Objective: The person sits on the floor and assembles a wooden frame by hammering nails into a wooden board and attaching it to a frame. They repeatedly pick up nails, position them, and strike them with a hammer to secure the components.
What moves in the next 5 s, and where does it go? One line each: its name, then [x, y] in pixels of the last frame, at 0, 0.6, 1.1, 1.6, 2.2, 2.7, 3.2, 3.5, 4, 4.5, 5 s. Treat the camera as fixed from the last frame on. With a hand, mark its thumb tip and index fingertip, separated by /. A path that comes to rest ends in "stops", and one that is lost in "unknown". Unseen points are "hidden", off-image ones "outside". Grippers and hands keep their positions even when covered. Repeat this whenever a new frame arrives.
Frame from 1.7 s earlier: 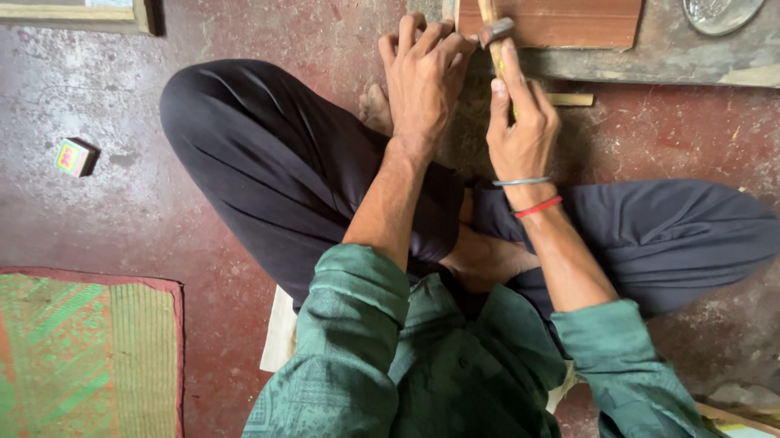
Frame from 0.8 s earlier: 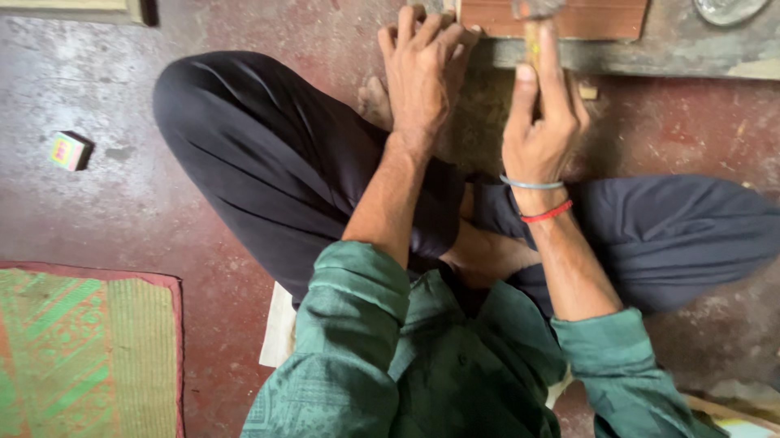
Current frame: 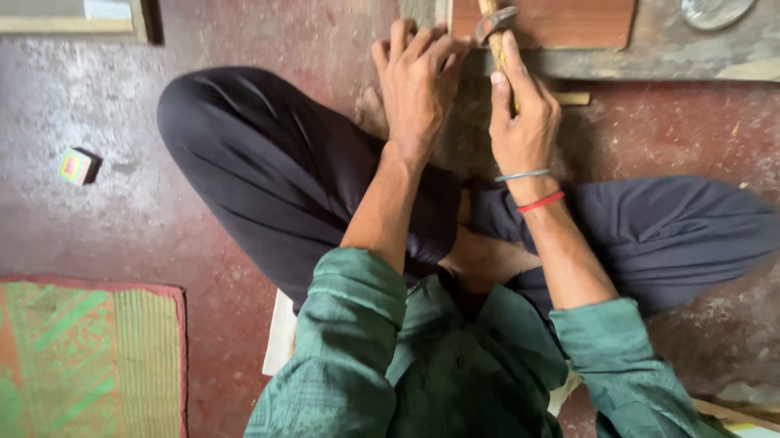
wooden-handled hammer: [502, 60] [530, 58] [505, 61] [638, 65] [740, 93] [651, 36] [605, 60] [579, 61] [559, 70] stops
wooden frame with red-brown backing board: [542, 22] [542, 22] [542, 22] [542, 22] outside outside outside outside outside outside outside
grey framed board with white sticker: [68, 11] [68, 11] [68, 11] [68, 11] [68, 11] [68, 11] [68, 11] [68, 11] [68, 11] [68, 11] outside
left hand: [459, 47]/[463, 33] [461, 46]/[456, 26] [461, 48]/[453, 29] [469, 45]/[460, 30] [478, 25]/outside [463, 28]/[432, 17] [492, 28]/[504, 27] outside outside outside [104, 96]/[81, 85]
right hand: [509, 67]/[525, 27] [519, 74]/[542, 32] [511, 75]/[526, 36] [615, 80]/[652, 38] [726, 105]/[765, 71] [628, 42]/[664, 24] [572, 82]/[594, 65] [547, 78]/[571, 67] [533, 83]/[558, 59] [518, 87]/[550, 67] [520, 88]/[552, 65]

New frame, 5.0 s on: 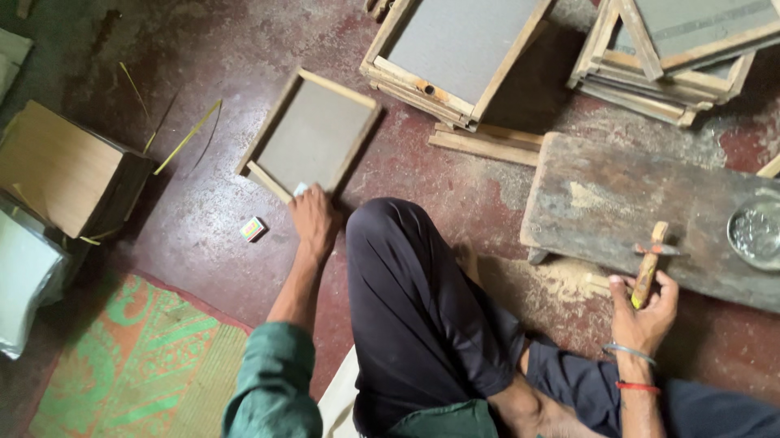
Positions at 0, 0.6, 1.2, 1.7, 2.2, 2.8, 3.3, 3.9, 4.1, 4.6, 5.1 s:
wooden-handled hammer: [646, 276] [716, 298] outside outside stops
grey framed board with white sticker: [311, 139] [345, 192] [573, 160] outside outside outside outside outside outside outside outside
short pale wooden strip: [338, 89] [381, 142] [482, 23] [685, 269] [680, 258] [666, 239] [659, 243] [646, 247] [639, 234] [638, 246] [641, 246]
left hand: [327, 203]/[320, 195] [289, 230]/[289, 221] [286, 166]/[291, 161] [524, 217]/[548, 205] [558, 242]/[585, 228] [706, 245]/[696, 226] [691, 240]/[688, 232] [698, 244]/[695, 238] [700, 217]/[695, 211] [691, 234]/[685, 224] [667, 256]/[672, 224]
right hand: [613, 281]/[646, 273] [692, 303]/[714, 298] outside [702, 316]/[704, 304] [647, 307]/[663, 287] [625, 312]/[656, 286] [619, 308]/[650, 285] [626, 310]/[648, 290] [631, 309]/[651, 290] stops

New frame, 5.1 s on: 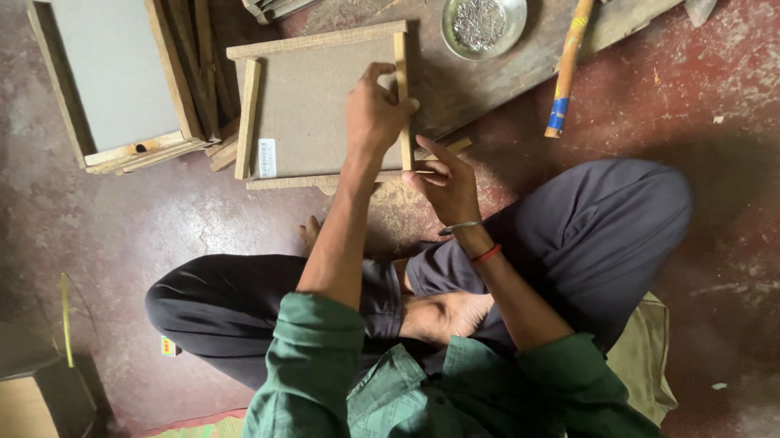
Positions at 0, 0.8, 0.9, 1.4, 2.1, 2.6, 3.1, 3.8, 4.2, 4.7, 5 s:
short pale wooden strip: [403, 102] [394, 105] [394, 105] [402, 99] [403, 96] [402, 93] [394, 89] stops
left hand: [408, 100]/[390, 70] [389, 111]/[390, 93] [390, 111]/[391, 93] [398, 103]/[394, 83] [394, 103]/[385, 77] [405, 142]/[401, 124] [402, 151]/[399, 133] [404, 153]/[397, 119] [406, 158]/[405, 144] [408, 160]/[406, 154] [407, 164]/[405, 147]
right hand: [406, 176]/[418, 138] [403, 182]/[409, 144] [403, 182]/[410, 143] [406, 173]/[415, 136] [409, 167]/[415, 134] [415, 160]/[415, 148] stops

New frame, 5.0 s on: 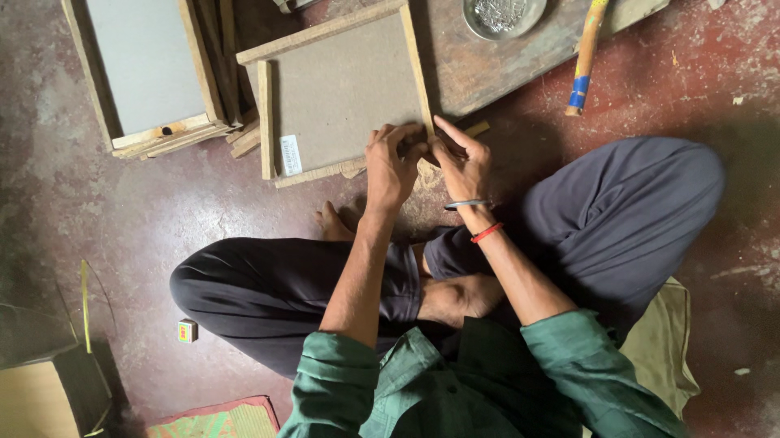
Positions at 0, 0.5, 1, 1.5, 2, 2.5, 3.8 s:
short pale wooden strip: [417, 71] [418, 72] [417, 77] [418, 79] [420, 72] [432, 73] [433, 76]
left hand: [424, 148]/[422, 131] [423, 147]/[421, 134] [420, 142]/[420, 121] [404, 105]/[403, 35] [403, 106]/[402, 34] [418, 9]/[406, 21] [427, 28]/[410, 25]

